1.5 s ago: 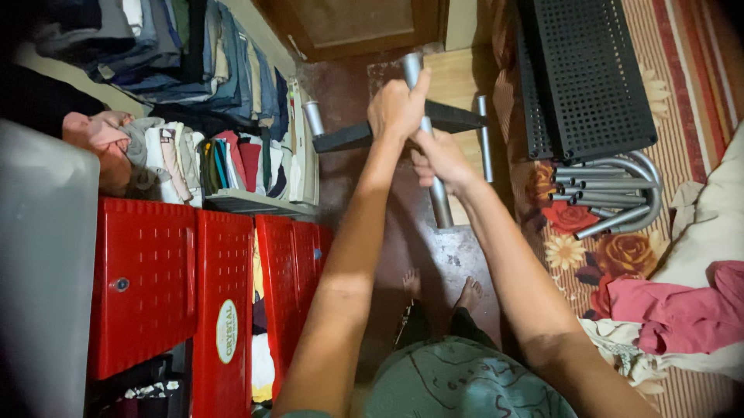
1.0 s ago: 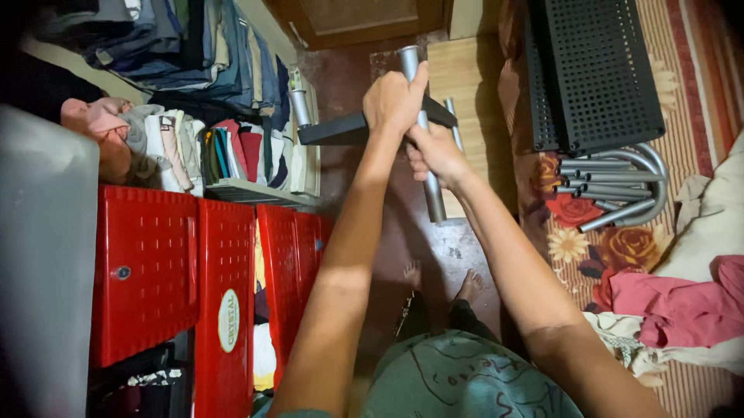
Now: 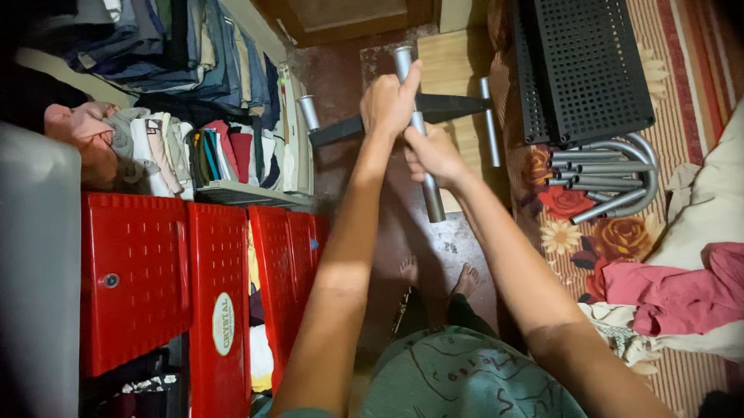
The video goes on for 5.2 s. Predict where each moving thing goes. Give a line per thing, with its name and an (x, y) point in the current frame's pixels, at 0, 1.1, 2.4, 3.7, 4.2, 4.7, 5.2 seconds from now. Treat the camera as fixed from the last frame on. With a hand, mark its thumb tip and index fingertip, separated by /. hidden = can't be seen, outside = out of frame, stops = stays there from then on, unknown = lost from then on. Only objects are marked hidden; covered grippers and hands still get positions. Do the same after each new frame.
black perforated shelf with silver feet: (401, 118) (383, 116) (391, 111) (412, 108) (402, 99) (399, 108) (406, 112)
straight silver tube: (427, 170) (437, 157) (439, 154) (433, 135) (423, 141) (463, 130) (513, 145)
straight silver tube: (492, 138) hidden (477, 130) (517, 155) (498, 135) (491, 148) (485, 159)
left hand: (419, 63)/(407, 97) (407, 60)/(400, 92) (406, 59)/(405, 86) (391, 41)/(394, 69) (385, 39)/(389, 68) (398, 46)/(397, 74) (407, 51)/(401, 79)
right hand: (406, 131)/(408, 143) (418, 119)/(421, 127) (418, 112)/(424, 124) (430, 91)/(417, 120) (422, 100)/(410, 132) (465, 97)/(451, 120) (521, 129)/(505, 132)

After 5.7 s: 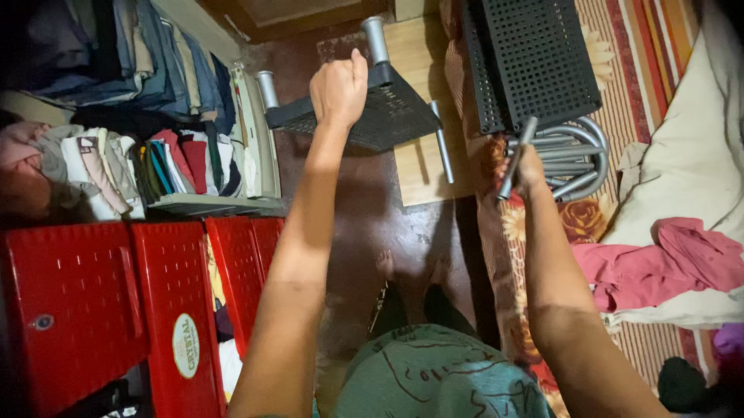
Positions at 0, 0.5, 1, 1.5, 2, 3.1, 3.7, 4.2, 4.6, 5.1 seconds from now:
black perforated shelf with silver feet: (363, 114) (375, 107) (380, 103) (380, 103) (360, 117) (385, 134) (371, 137) (360, 150) (362, 148) (382, 126)
straight silver tube: (518, 158) (559, 175) (569, 178) hidden hidden hidden hidden hidden hidden hidden
straight silver tube: (445, 157) (457, 147) (464, 143) (469, 145) (468, 152) (519, 158) (519, 140) (483, 142) (462, 155) (420, 151)
left hand: (358, 52)/(357, 82) (368, 46)/(364, 75) (369, 45)/(364, 77) (372, 44)/(367, 77) (333, 59)/(334, 88) (335, 91)/(331, 114) (317, 111)/(321, 132) (325, 118)/(332, 137) (358, 99)/(364, 118) (343, 96)/(350, 119)
right hand: (523, 142)/(511, 150) (557, 159)/(546, 164) (569, 164)/(557, 169) (542, 136)/(552, 134) (381, 75)/(373, 79) (346, 105)/(357, 119) (376, 97)/(391, 113) (378, 85)/(393, 99) (363, 97)/(377, 110) (403, 108)/(438, 113)

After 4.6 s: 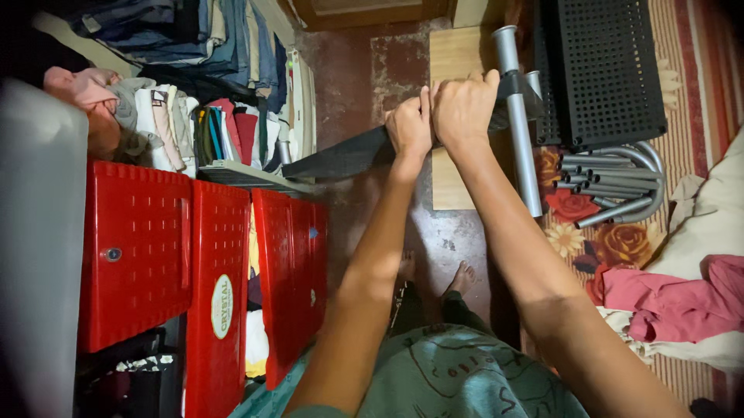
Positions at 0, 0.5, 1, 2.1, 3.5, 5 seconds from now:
black perforated shelf with silver feet: (421, 137) (450, 116) (470, 116) (490, 105) (484, 99) (477, 108)
straight silver tube: (524, 157) (485, 147) (453, 176) (446, 174) (441, 169) (438, 169)
left hand: (426, 87)/(426, 108) (410, 82)/(409, 108) (404, 65)/(409, 56) (427, 37)/(444, 75) (438, 62)/(434, 89) (430, 49)/(435, 83)
right hand: (436, 84)/(446, 100) (489, 97)/(520, 108) (437, 124)/(437, 139) (434, 129)/(432, 145) (431, 115)/(425, 140) (435, 106)/(427, 138)

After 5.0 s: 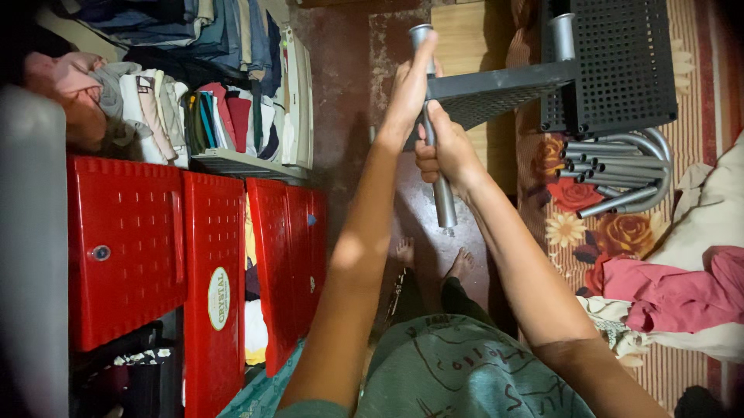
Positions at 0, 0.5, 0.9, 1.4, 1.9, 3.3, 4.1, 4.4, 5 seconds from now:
straight silver tube: (438, 167) (434, 170) (435, 170) (433, 177) (436, 180) (440, 177) (444, 170) (447, 172) (491, 166)
right hand: (436, 101)/(427, 135) (435, 104)/(425, 137) (435, 102)/(423, 138) (432, 113)/(420, 146) (430, 116)/(424, 149) (429, 119)/(426, 147) (432, 123)/(430, 148) (440, 116)/(432, 148) (498, 141)/(489, 143)

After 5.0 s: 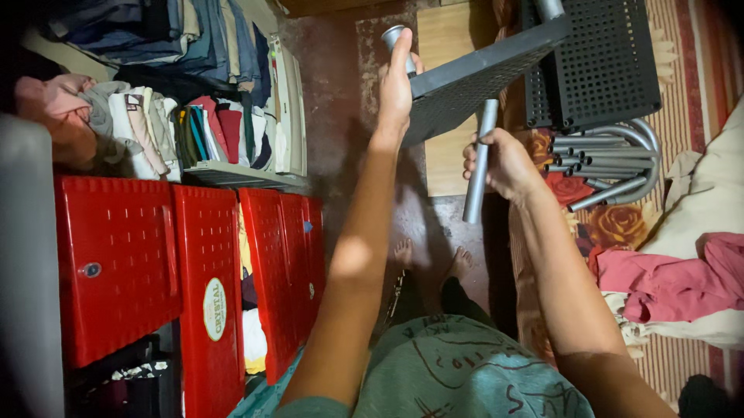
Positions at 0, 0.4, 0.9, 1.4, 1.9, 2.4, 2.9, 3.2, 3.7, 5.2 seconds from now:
black perforated shelf with silver feet: (467, 91) (483, 100) (496, 101) (511, 108) (518, 105) (519, 105) (518, 105) (519, 107) (517, 110) (450, 71)
straight silver tube: (480, 161) (510, 140) (545, 142) (575, 136) (600, 169) (605, 180) (610, 177) (617, 175) (617, 177) (616, 193)
left hand: (404, 36)/(415, 75) (425, 39)/(431, 78) (442, 37)/(445, 76) (462, 44)/(462, 82) (475, 46)/(473, 84) (474, 43)/(473, 80) (475, 47)/(472, 84) (475, 49)/(473, 85) (466, 51)/(465, 90) (475, 74)/(495, 57)
right hand: (486, 136)/(477, 139) (517, 119)/(506, 119) (556, 119)/(540, 122) (590, 124)/(576, 128) (608, 156)/(594, 158) (595, 166)/(587, 166) (595, 170)/(603, 162) (588, 166)/(593, 159) (587, 183)/(606, 165) (479, 91)/(494, 48)

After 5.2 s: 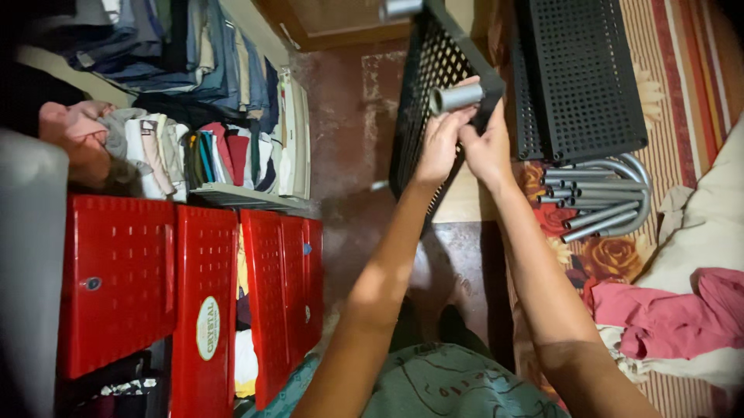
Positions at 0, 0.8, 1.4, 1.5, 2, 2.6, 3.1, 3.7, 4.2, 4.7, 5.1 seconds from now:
black perforated shelf with silver feet: (435, 107) (406, 142) (400, 159) (403, 167) (401, 158) (398, 163) (423, 157) (446, 143) (451, 128) (453, 135) (474, 130)
left hand: (458, 110)/(476, 95) (458, 108)/(474, 98) (489, 127)/(493, 139) (486, 132)/(491, 137) (482, 127)/(488, 149) (483, 138)/(504, 167) (375, 131)/(367, 154) (395, 100)/(392, 84) (419, 98)/(419, 91) (422, 111)/(425, 96) (418, 112)/(423, 112)
right hand: (462, 125)/(474, 87) (479, 98)/(471, 95) (475, 114)/(463, 107) (478, 122)/(464, 117) (481, 127)/(480, 128) (501, 121)/(497, 125) (458, 109)/(474, 102) (509, 92)/(520, 75) (422, 109)/(398, 138) (407, 119)/(434, 134) (390, 124)/(417, 135)

